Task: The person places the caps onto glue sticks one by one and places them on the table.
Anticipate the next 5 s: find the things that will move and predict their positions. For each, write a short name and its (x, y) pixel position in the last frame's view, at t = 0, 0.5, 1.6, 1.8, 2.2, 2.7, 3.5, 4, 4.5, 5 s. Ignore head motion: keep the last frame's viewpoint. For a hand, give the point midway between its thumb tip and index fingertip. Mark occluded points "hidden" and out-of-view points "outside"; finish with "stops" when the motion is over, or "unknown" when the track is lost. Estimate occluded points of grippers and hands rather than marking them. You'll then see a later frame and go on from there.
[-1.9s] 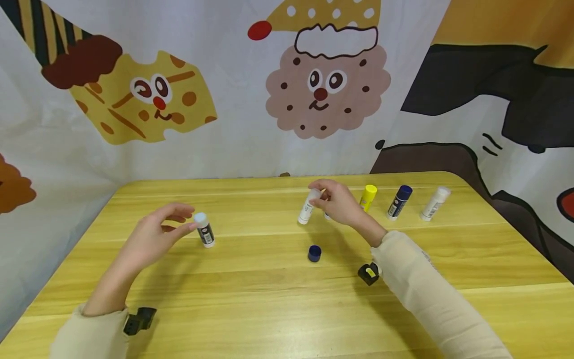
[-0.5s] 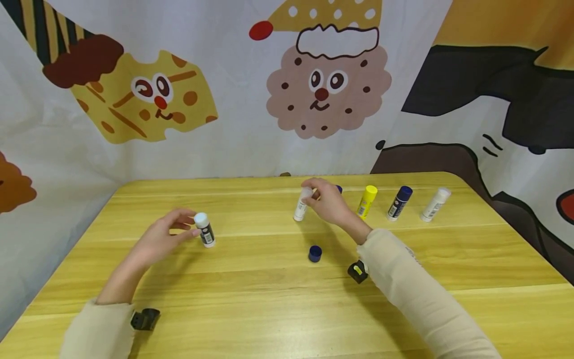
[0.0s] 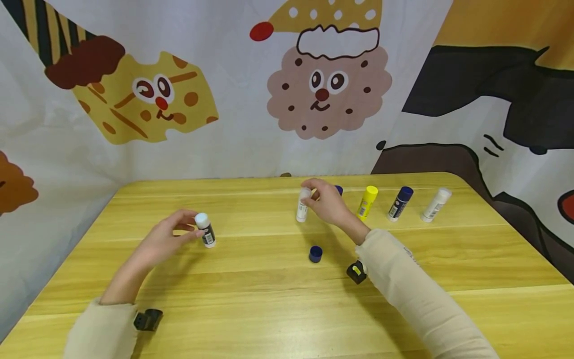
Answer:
right hand: (303, 193) (303, 192) (316, 200) (318, 210) (319, 234) (318, 249) (316, 255) (317, 256) (319, 255) (321, 250)

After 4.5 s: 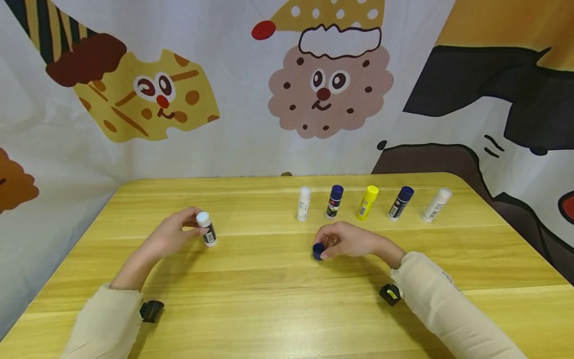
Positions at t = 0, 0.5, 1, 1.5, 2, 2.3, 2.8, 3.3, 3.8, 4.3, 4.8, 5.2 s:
dark blue glue stick: (207, 229) (208, 229) (215, 228) (235, 235) (254, 242) (265, 242) (278, 246) stops
dark blue glue stick cap: (318, 251) (320, 247) (321, 239) (320, 235) (317, 235) (314, 236) (309, 240) (309, 243) stops
left hand: (207, 225) (210, 222) (221, 219) (244, 228) (266, 238) (277, 243) (290, 249) (295, 252) stops
right hand: (320, 254) (321, 250) (322, 242) (317, 238) (315, 238) (311, 240) (306, 244) (304, 248) stops

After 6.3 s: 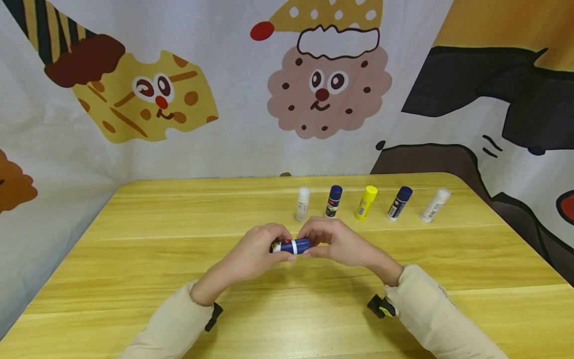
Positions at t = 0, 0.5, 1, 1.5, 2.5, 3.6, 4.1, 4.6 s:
dark blue glue stick: (279, 247) (279, 247) (277, 247) (277, 246) (277, 246) (277, 245) (278, 242) (280, 235)
dark blue glue stick cap: (303, 245) (302, 245) (301, 245) (301, 245) (300, 246) (298, 244) (294, 237) (296, 228)
left hand: (294, 253) (294, 252) (293, 251) (293, 251) (296, 251) (294, 249) (291, 244) (278, 236)
right hand: (301, 250) (300, 251) (299, 251) (299, 251) (297, 251) (297, 248) (294, 242) (295, 232)

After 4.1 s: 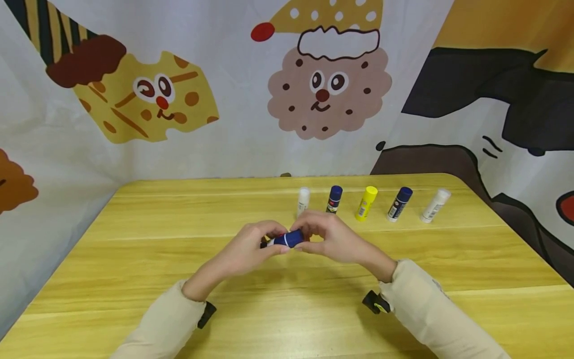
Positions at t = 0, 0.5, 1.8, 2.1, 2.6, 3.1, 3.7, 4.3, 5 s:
dark blue glue stick: (278, 242) (281, 235) (280, 217) (276, 212) (274, 208) stops
dark blue glue stick cap: (294, 237) (296, 228) (287, 205) (282, 200) (276, 195) (274, 194) stops
left hand: (291, 244) (279, 236) (250, 240) (249, 241) (249, 241) (246, 241) (243, 240) stops
right hand: (294, 242) (296, 232) (282, 206) (278, 200) (272, 195) (270, 193) (269, 192) (269, 194) (283, 192)

